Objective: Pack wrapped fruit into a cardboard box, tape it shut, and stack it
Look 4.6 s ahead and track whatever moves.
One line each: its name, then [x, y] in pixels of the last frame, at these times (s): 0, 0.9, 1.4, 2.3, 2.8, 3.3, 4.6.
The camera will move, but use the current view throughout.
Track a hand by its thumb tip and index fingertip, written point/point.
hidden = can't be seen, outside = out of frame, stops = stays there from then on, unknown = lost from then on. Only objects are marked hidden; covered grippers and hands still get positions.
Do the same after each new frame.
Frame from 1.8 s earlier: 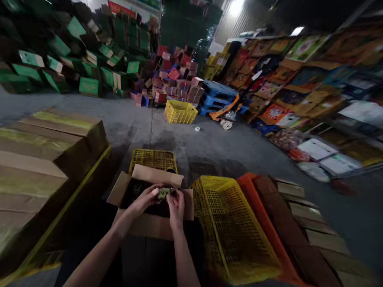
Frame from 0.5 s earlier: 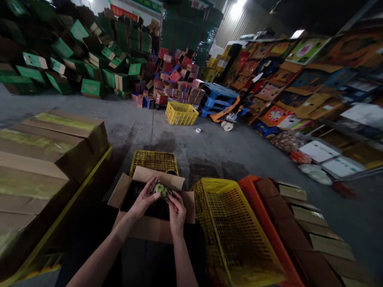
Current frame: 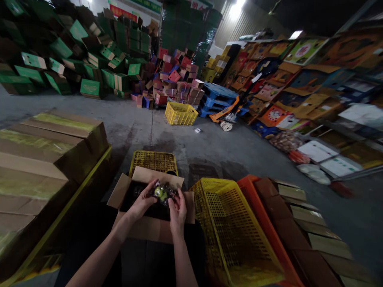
plastic-wrapped dark fruit with green cap: [163, 193] [161, 196] [162, 197] [170, 201] hidden hidden hidden
left hand: [159, 199]/[158, 179] [155, 188]/[157, 189] [154, 186]/[157, 188] [162, 203]/[161, 197] [153, 190]/[154, 192] [152, 190]/[152, 189] [152, 191]/[154, 186]
right hand: [171, 198]/[178, 189] [171, 197]/[170, 194] [172, 197]/[171, 195] [173, 204]/[171, 197] [176, 205]/[170, 202] [166, 197]/[167, 190] [168, 199]/[166, 195]

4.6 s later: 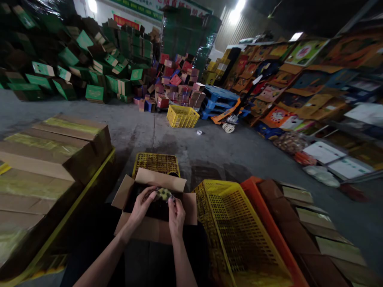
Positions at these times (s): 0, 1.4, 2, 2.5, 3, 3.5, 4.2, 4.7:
left hand: [155, 192]/[157, 187] [155, 193]/[157, 192] [155, 191]/[157, 190] [161, 202]/[160, 187] [160, 199]/[158, 190] [162, 204]/[162, 194] [156, 193]/[158, 185] [157, 207]/[163, 201]
right hand: [171, 199]/[169, 196] [175, 200]/[173, 201] [166, 203]/[171, 191] [170, 201]/[169, 194] [167, 201]/[168, 195] [175, 199]/[172, 197] [174, 199]/[177, 193] [169, 203]/[167, 203]

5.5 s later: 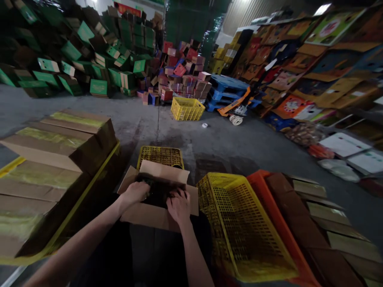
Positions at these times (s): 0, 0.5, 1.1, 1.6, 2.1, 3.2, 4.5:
plastic-wrapped dark fruit with green cap: hidden [147, 189] [159, 187] [165, 188] [164, 186] [167, 185] [169, 190]
left hand: [143, 194]/[148, 193] [141, 198]/[150, 196] [159, 188]/[159, 184] [160, 184]/[164, 179] [157, 180]/[157, 182] [159, 183]/[159, 180] [151, 187]/[155, 181]
right hand: [170, 197]/[167, 201] [170, 197]/[168, 200] [170, 197]/[169, 193] [174, 186]/[173, 185] [175, 186]/[174, 183] [177, 190]/[176, 187] [171, 193]/[169, 199]

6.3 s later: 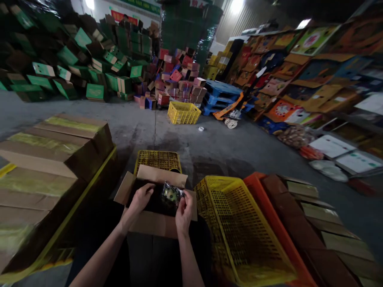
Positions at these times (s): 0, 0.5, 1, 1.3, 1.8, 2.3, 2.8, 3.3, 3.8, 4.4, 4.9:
plastic-wrapped dark fruit with green cap: hidden hidden hidden hidden [157, 192] [166, 197] [165, 195] [164, 194] [164, 195] [166, 196] hidden
plastic-wrapped dark fruit with green cap: hidden hidden hidden hidden hidden hidden hidden hidden hidden [145, 194] [163, 196]
left hand: [152, 189]/[156, 187] [150, 200]/[153, 192] [152, 194]/[151, 189] [153, 200]/[153, 195] [150, 192]/[151, 188] [159, 196]/[161, 183] [158, 195]/[161, 185] [156, 191]/[158, 185] [150, 187]/[151, 184] [150, 187]/[150, 183] [157, 190]/[158, 185]
right hand: [184, 198]/[184, 190] [173, 202]/[168, 201] [174, 201]/[170, 195] [175, 202]/[170, 196] [170, 199]/[171, 191] [177, 199]/[174, 196] [175, 199]/[174, 197] [170, 201]/[171, 193] [167, 199]/[169, 190] [167, 197]/[168, 189] [172, 199]/[171, 198]

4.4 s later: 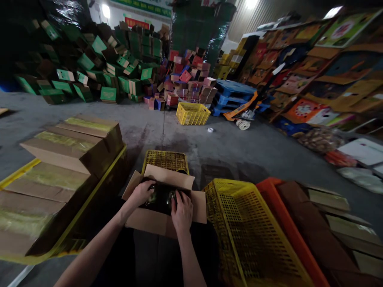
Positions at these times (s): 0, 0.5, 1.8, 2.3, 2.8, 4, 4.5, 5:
plastic-wrapped dark fruit with green cap: [151, 194] [169, 197] [173, 197] [172, 202] [174, 203] hidden hidden hidden
left hand: [157, 188]/[157, 183] [164, 190]/[164, 186] [159, 186]/[164, 182] [154, 185]/[158, 179] [167, 193]/[167, 191] [143, 183]/[147, 175] [159, 198]/[161, 192] [159, 193]/[161, 186]
right hand: [174, 198]/[175, 190] [178, 201]/[178, 199] [183, 203]/[180, 204] [181, 205]/[177, 204] [180, 205]/[177, 196] [154, 199]/[146, 194] [172, 205]/[168, 194] [169, 202]/[162, 195]

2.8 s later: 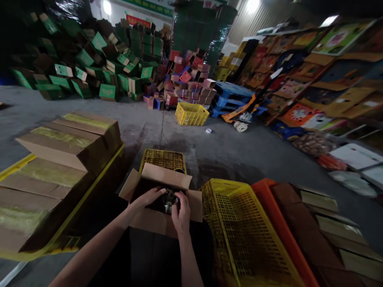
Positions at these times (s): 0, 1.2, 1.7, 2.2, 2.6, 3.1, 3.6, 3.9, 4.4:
left hand: [164, 191]/[164, 190] [140, 181]/[145, 173] [156, 196]/[158, 191] [157, 192]/[158, 185] [155, 196]/[158, 187] [152, 198]/[158, 194] [153, 199]/[158, 196] [160, 201]/[162, 190] [159, 204]/[159, 204]
right hand: [176, 204]/[174, 195] [151, 198]/[143, 192] [168, 204]/[165, 193] [166, 200]/[159, 194] [164, 204]/[159, 196] [168, 208]/[167, 190] [180, 199]/[176, 189] [172, 199]/[166, 193] [175, 210]/[169, 192]

